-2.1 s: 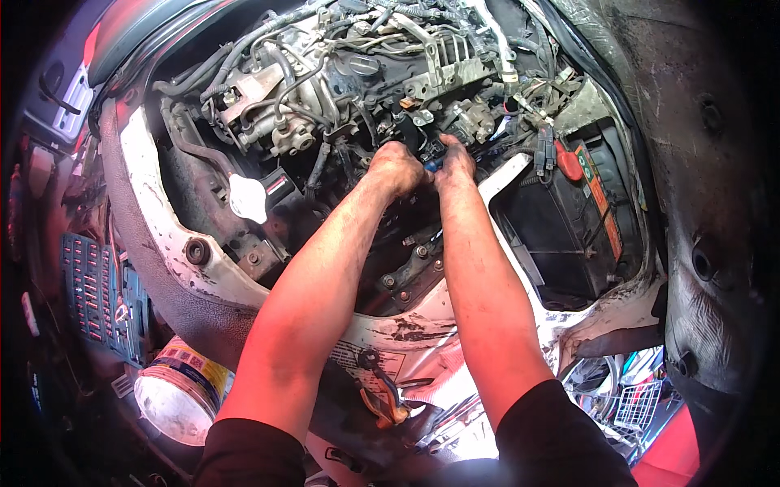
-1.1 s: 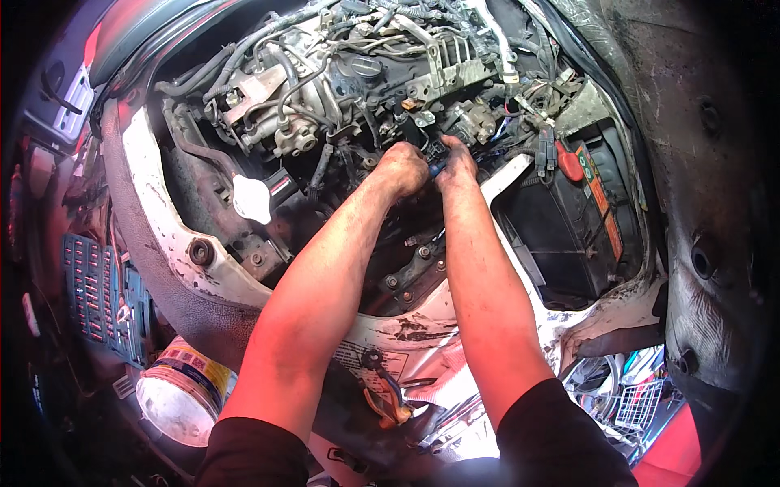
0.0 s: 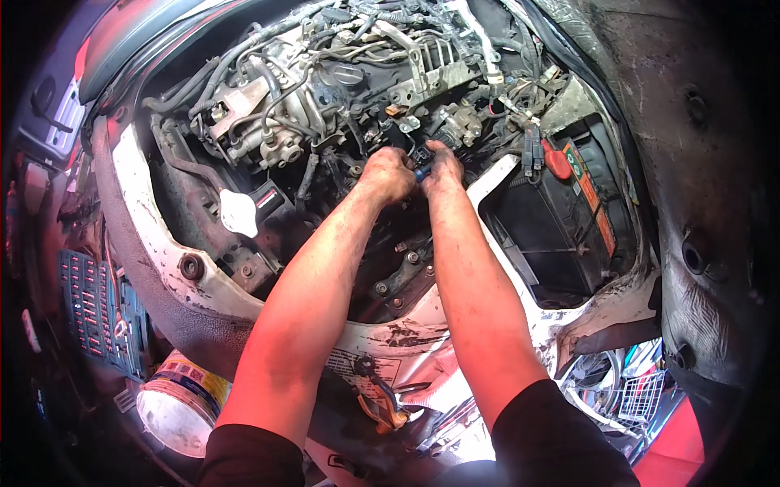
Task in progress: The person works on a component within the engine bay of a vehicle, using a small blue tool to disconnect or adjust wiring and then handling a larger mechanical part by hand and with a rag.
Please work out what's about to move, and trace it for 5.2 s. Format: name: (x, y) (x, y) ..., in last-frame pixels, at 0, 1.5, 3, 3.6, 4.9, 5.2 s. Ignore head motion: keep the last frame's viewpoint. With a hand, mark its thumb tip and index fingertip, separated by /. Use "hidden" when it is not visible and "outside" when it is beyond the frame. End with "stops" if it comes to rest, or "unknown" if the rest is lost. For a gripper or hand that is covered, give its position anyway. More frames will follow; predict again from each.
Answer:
black cylindrical filter housing: (420, 155) (424, 154) (409, 204) (419, 366) outside outside
blue-handled screwdriver: (422, 174) (425, 172) hidden (392, 450) hidden hidden
left hand: (412, 185)/(408, 167) (415, 178)/(409, 169) (393, 251)/(388, 235) (400, 458)/(386, 438) outside outside
right hand: (429, 142)/(432, 146) (432, 140)/(435, 144) (409, 179)/(424, 169) (409, 383)/(449, 333) outside/(447, 476) outside/(455, 466)

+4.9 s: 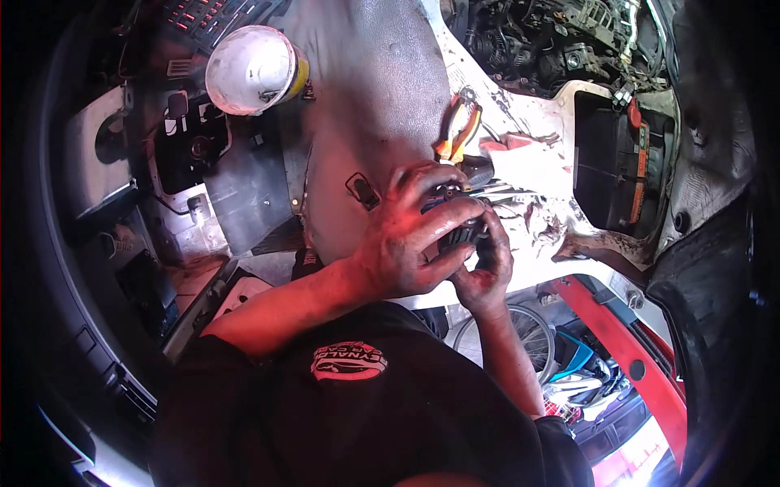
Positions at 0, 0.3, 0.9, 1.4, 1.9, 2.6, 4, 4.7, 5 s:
black cylindrical filter housing: (457, 222) (466, 242) (465, 247) (457, 264) (441, 190) (442, 154) (506, 239) (486, 227) (475, 206)
stained white rag: (534, 226) (534, 226) (534, 226) (534, 226) (534, 226) (534, 226) (534, 226) (535, 225) (520, 243)
left hand: (464, 242)/(474, 202) (463, 249)/(475, 216) (453, 239)/(456, 203) (451, 245)/(445, 237) (271, 65)/(259, 57) (439, 215)/(431, 148) (499, 329)/(507, 254) (486, 269)/(458, 211) (486, 241)/(462, 197)
right hand: (446, 252)/(482, 210) (451, 258)/(492, 206) (445, 244)/(488, 191) (429, 257)/(466, 200) (436, 196)/(452, 156) (435, 181)/(467, 125) (500, 242)/(522, 231) (557, 228)/(566, 223) (516, 251)/(522, 239)

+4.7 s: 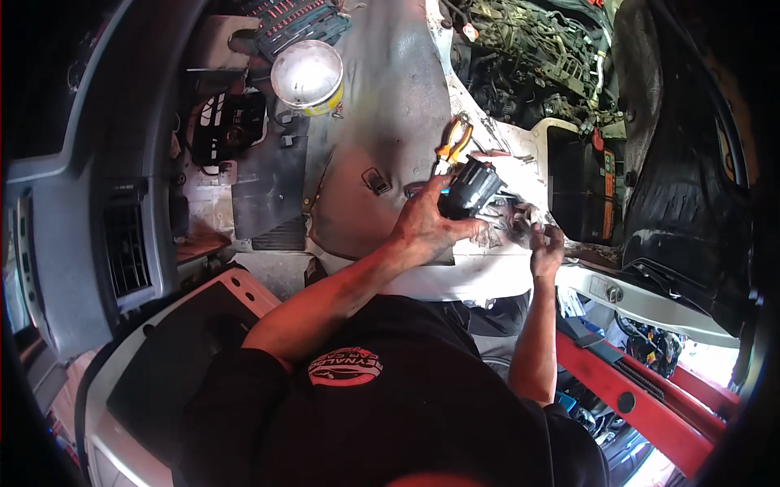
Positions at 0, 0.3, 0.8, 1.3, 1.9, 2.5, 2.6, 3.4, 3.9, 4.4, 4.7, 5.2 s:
black cylindrical filter housing: (470, 189) (461, 195) (476, 234) (487, 184) (372, 163) (289, 100) (297, 84) hidden hidden hidden hidden hidden
stained white rag: (512, 222) (499, 211) (504, 196) (502, 243) (478, 236) stops
left hand: (472, 222)/(449, 180) (471, 221)/(451, 191) (482, 232)/(478, 213) (489, 210)/(467, 175) (371, 182)/(368, 173) (280, 105)/(282, 118) (285, 87)/(287, 101) (290, 95)/(285, 97) (389, 39)/(387, 30) (559, 123)/(558, 118) (540, 82)/(537, 79) (494, 66)/(499, 66)
right hand: (532, 226)/(540, 227) (496, 224)/(501, 218) (501, 238)/(495, 223) (504, 253)/(506, 247) (501, 188)/(507, 175) (331, 148)/(325, 147) (330, 144)/(323, 144) (443, 33)/(435, 32) (486, 26)/(481, 27) (474, 32)/(471, 33) (476, 34)/(476, 32) (507, 34)/(503, 38)

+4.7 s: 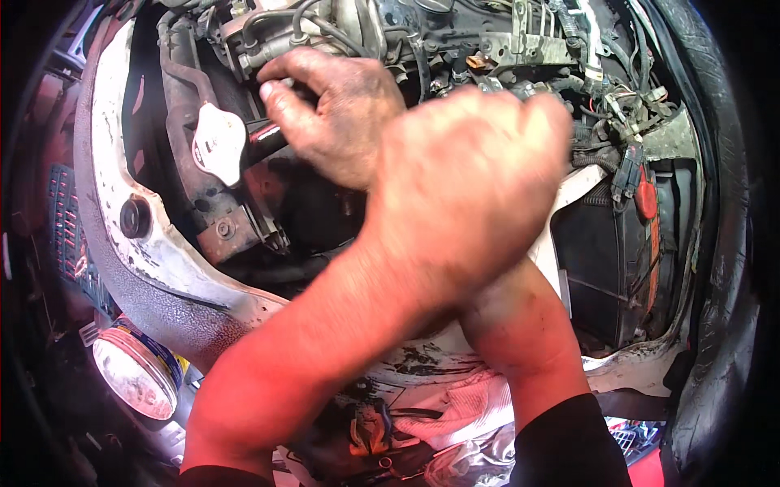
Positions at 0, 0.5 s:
left hand: (539, 164)/(526, 154) (375, 155)/(387, 143)
right hand: (273, 90)/(276, 76) (362, 23)/(357, 40)

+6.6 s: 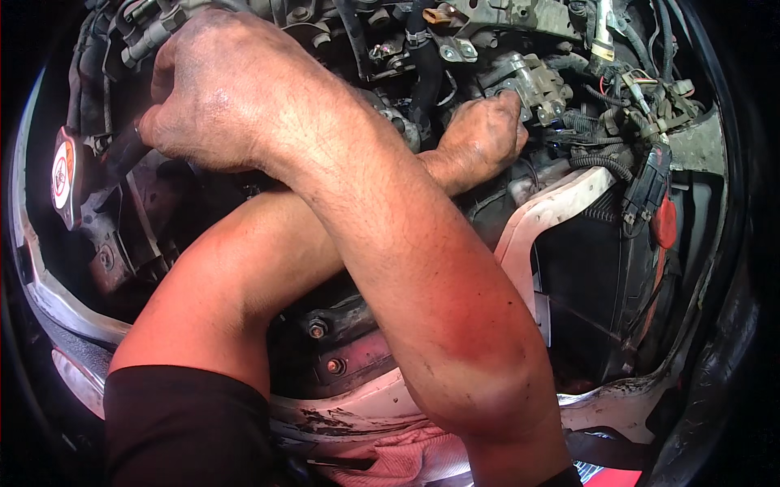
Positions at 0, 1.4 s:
left hand: (519, 124)/(508, 115) outside/(191, 479)
right hand: (164, 122)/(185, 105) (142, 486)/(76, 164)

